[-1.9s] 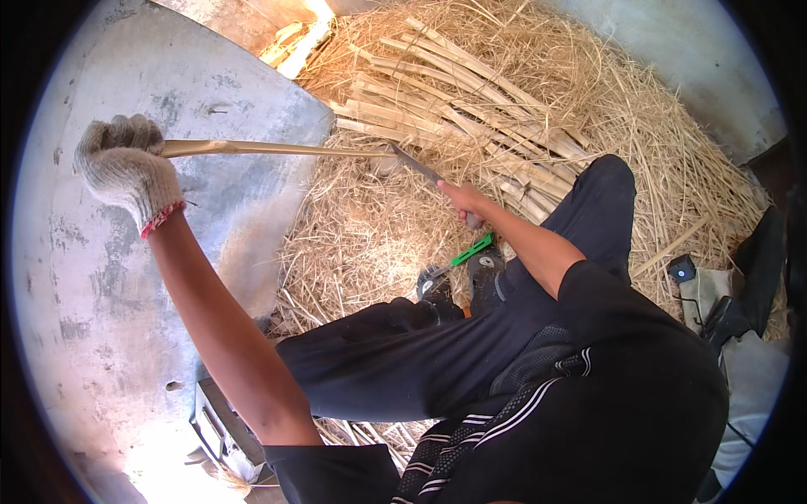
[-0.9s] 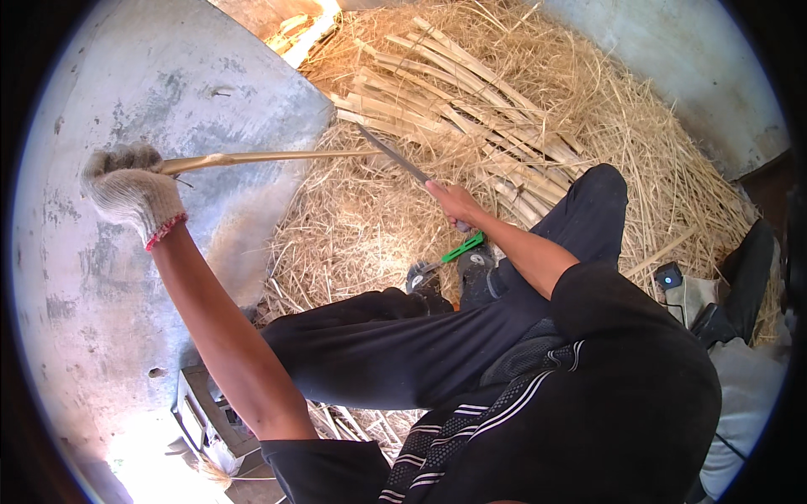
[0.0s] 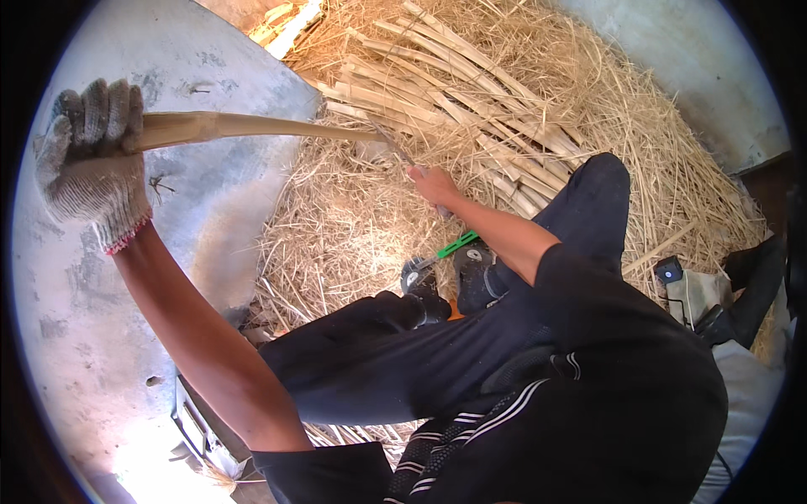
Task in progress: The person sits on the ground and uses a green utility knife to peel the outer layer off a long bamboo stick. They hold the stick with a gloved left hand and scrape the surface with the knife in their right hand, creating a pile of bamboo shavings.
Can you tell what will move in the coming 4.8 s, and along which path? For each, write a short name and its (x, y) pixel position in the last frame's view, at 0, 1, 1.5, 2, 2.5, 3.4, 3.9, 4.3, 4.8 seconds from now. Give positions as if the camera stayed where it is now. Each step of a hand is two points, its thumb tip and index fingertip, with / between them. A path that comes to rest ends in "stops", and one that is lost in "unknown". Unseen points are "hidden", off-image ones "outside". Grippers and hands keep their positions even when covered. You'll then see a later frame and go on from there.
long split bamboo stick: (258, 125) (237, 160) (219, 181) (230, 185) (231, 174) (227, 189) (229, 176) (225, 173) (212, 192)
machete with brown handle: (409, 161) (374, 165) (358, 174) (371, 172) (397, 179) (396, 186) (385, 184) (385, 182) (397, 191)
left hand: (56, 126)/(74, 90) (57, 219)/(68, 198) unknown
right hand: (404, 165)/(421, 186) (377, 180)/(395, 200) (375, 190)/(396, 212) (392, 185)/(411, 197) (392, 186)/(402, 197) (390, 198)/(397, 201) (384, 197)/(400, 222) (382, 197)/(396, 215) (405, 206)/(415, 209)

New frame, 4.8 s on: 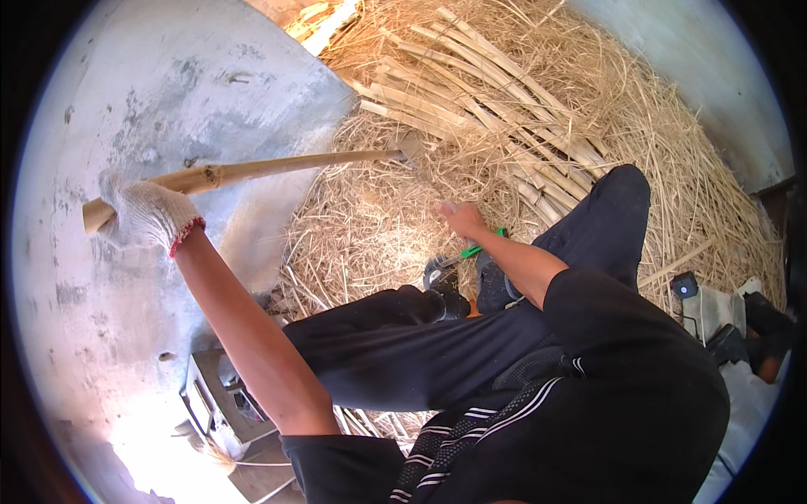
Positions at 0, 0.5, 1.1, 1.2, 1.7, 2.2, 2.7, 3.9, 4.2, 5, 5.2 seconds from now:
long split bamboo stick: (262, 168) (262, 180) (257, 230) (260, 254) (316, 285) (309, 304) (321, 340) (327, 323) (329, 316) (328, 312) (335, 306)
machete with brown handle: (435, 188) (453, 193) stops
green utility knife: (472, 251) (468, 246) (348, 213) (321, 256) (348, 300) (358, 269) (356, 314) (355, 300) (378, 282) (361, 305) (366, 299)
left hand: (111, 179)/(110, 191) (126, 210)/(130, 189) (102, 295)/(156, 304) (109, 378)/(173, 360) (211, 456)/(248, 397) (217, 452)/(257, 399) outside/(254, 471) (195, 472)/(246, 427) (200, 474)/(248, 422) (232, 494)/(270, 435) (235, 489)/(268, 432)
right hand: (440, 204)/(450, 208) (471, 243)/(471, 239) (371, 212)/(378, 208) (350, 251)/(350, 244) (361, 302)/(365, 291) (390, 266)/(394, 255) (371, 313)/(376, 299) (374, 298)/(382, 286) (393, 277)/(404, 269) (372, 312)/(382, 297) (382, 295)/(392, 286)

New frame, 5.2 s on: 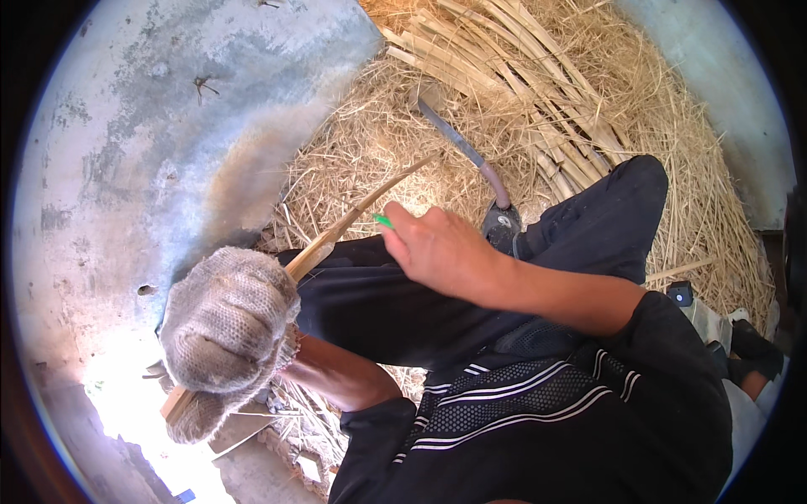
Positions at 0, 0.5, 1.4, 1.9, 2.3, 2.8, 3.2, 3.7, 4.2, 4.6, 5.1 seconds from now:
long split bamboo stick: (353, 214) (364, 213) (333, 188) (369, 181) (348, 182) (339, 181) (361, 175) (353, 178) (346, 180) (343, 182) (328, 184)
green utility knife: (383, 220) (406, 207) (392, 187) (453, 170) (390, 176) (385, 181) (404, 187) (395, 183) (440, 176) (422, 178) (402, 172)
left hand: (193, 444)/(244, 370) (205, 419)/(247, 376) (115, 350)/(182, 302) (111, 342)/(197, 291) (85, 307)/(180, 288) (89, 310)/(178, 295) (90, 319)/(197, 298) (84, 303)/(178, 292) (95, 295)/(177, 294) (110, 352)/(182, 302) (103, 341)/(179, 297)
right hand: (393, 229)/(404, 221) (404, 221)/(415, 214) (396, 192)/(408, 186) (456, 182)/(458, 172) (397, 190)/(399, 177) (401, 209)/(395, 182) (415, 211)/(419, 198) (404, 198)/(415, 191) (435, 187)/(442, 178) (416, 195)/(427, 188) (428, 183)/(428, 177)

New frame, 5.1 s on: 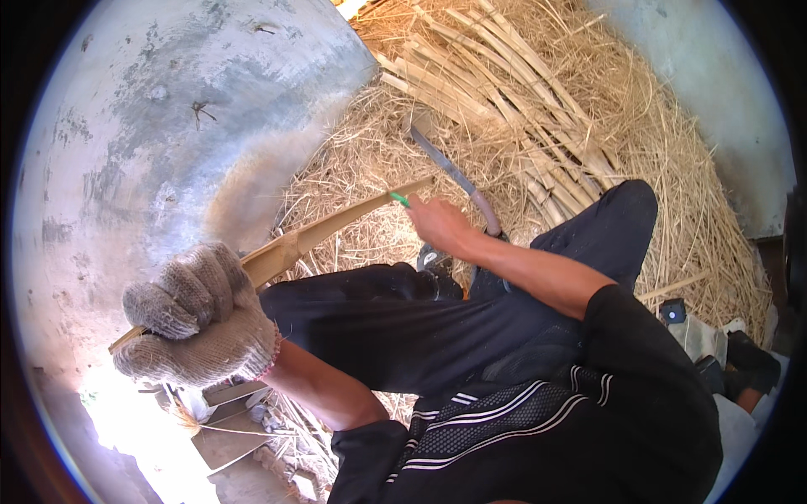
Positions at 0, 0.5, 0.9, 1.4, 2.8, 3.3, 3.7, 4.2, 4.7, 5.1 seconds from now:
long split bamboo stick: (324, 227) (334, 220) (336, 220) (338, 219) (349, 266) (340, 255) (335, 242) (321, 248) (309, 233) (300, 217)
green utility knife: (400, 199) (447, 192) (442, 189) (483, 178) (391, 261) (396, 235) (389, 233) (385, 221) (366, 207) (382, 198)
left hand: (115, 367)/(186, 329) (117, 361)/(190, 324) (127, 368)/(193, 341) (114, 341)/(191, 331) (227, 463)/(271, 382) (196, 450)/(242, 353) (168, 420)/(213, 315) (142, 387)/(194, 290) (108, 349)/(189, 248) (103, 316)/(171, 227)
right hand: (425, 210)/(425, 204) (453, 204)/(458, 205) (445, 198)/(451, 193) (479, 183)/(481, 180) (399, 282)/(409, 269) (401, 253)/(414, 246) (392, 250)/(404, 244) (388, 235)/(400, 231) (384, 224)/(396, 219) (397, 207)/(411, 210)

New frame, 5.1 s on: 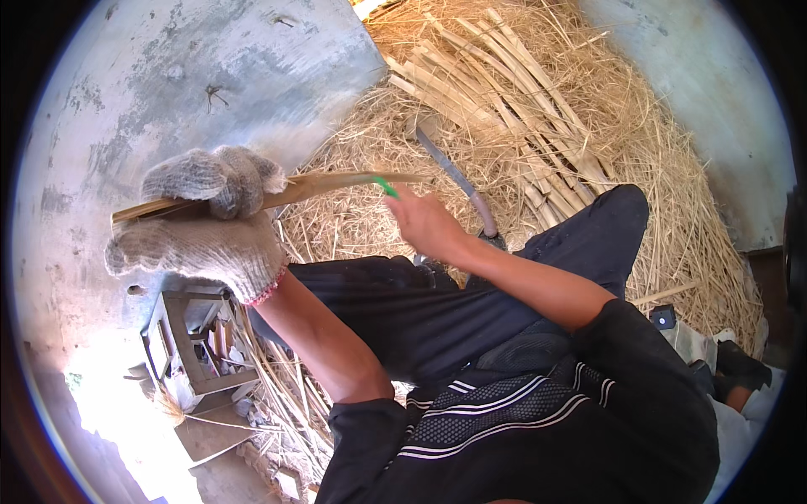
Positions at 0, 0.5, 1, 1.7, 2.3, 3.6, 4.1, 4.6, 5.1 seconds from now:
long split bamboo stick: (325, 183) (335, 187) (332, 187) (344, 166) (337, 180) (348, 175) (336, 184) (338, 197) (328, 212)
green utility knife: (388, 189) (419, 182) (442, 191) (465, 187) (416, 191) (438, 184) (467, 185) (377, 204) (386, 219)
left hand: (111, 258)/(198, 179) (123, 291)/(208, 203) (128, 298)/(206, 213) (117, 266)/(205, 191) (116, 262)/(182, 191) (107, 263)/(198, 211) (114, 283)/(190, 232) (123, 300)/(210, 227) (127, 278)/(198, 242)
right hand: (403, 198)/(414, 203) (421, 191)/(432, 194) (435, 202)/(441, 196) (465, 198)/(469, 196) (412, 201)/(421, 205) (442, 193)/(450, 189) (472, 197)/(473, 191) (391, 224)/(394, 215) (395, 242)/(402, 233)

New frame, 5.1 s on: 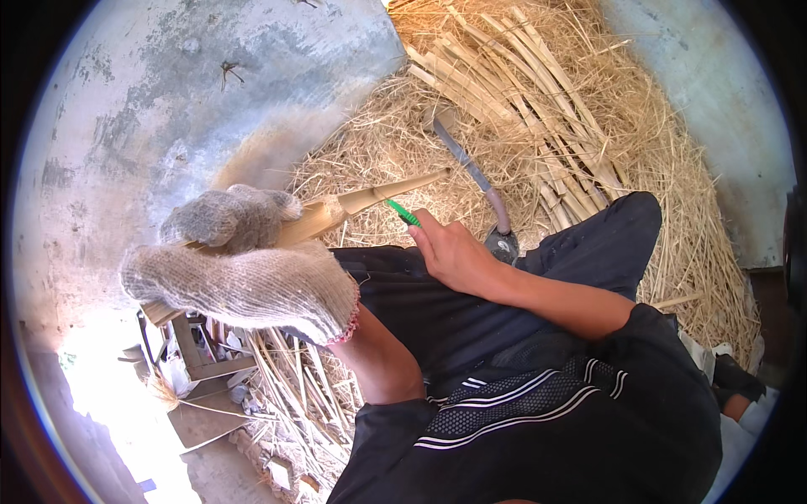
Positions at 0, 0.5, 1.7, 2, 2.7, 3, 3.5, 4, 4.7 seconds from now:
long split bamboo stick: (358, 199) (358, 202) (366, 204) (373, 206) (361, 207) (384, 211) (379, 210) (383, 217) (330, 232)
green utility knife: (402, 212) (393, 212) (405, 205) (430, 199) (403, 197) (453, 194) (409, 204) (411, 199) (444, 188)
left hand: (123, 268)/(207, 228) (130, 290)/(221, 227) (128, 270)/(226, 216) (131, 270)/(234, 217) (131, 258)/(219, 221) (135, 257)/(232, 215) (137, 259)/(225, 209) (135, 252)/(236, 207) unknown
right hand: (411, 236)/(417, 227) (408, 237)/(417, 227) (415, 224)/(425, 217) (430, 216)/(440, 216) (411, 226)/(422, 218) (450, 204)/(462, 205) (413, 218)/(428, 220) (429, 213)/(441, 218) (451, 203)/(456, 205)

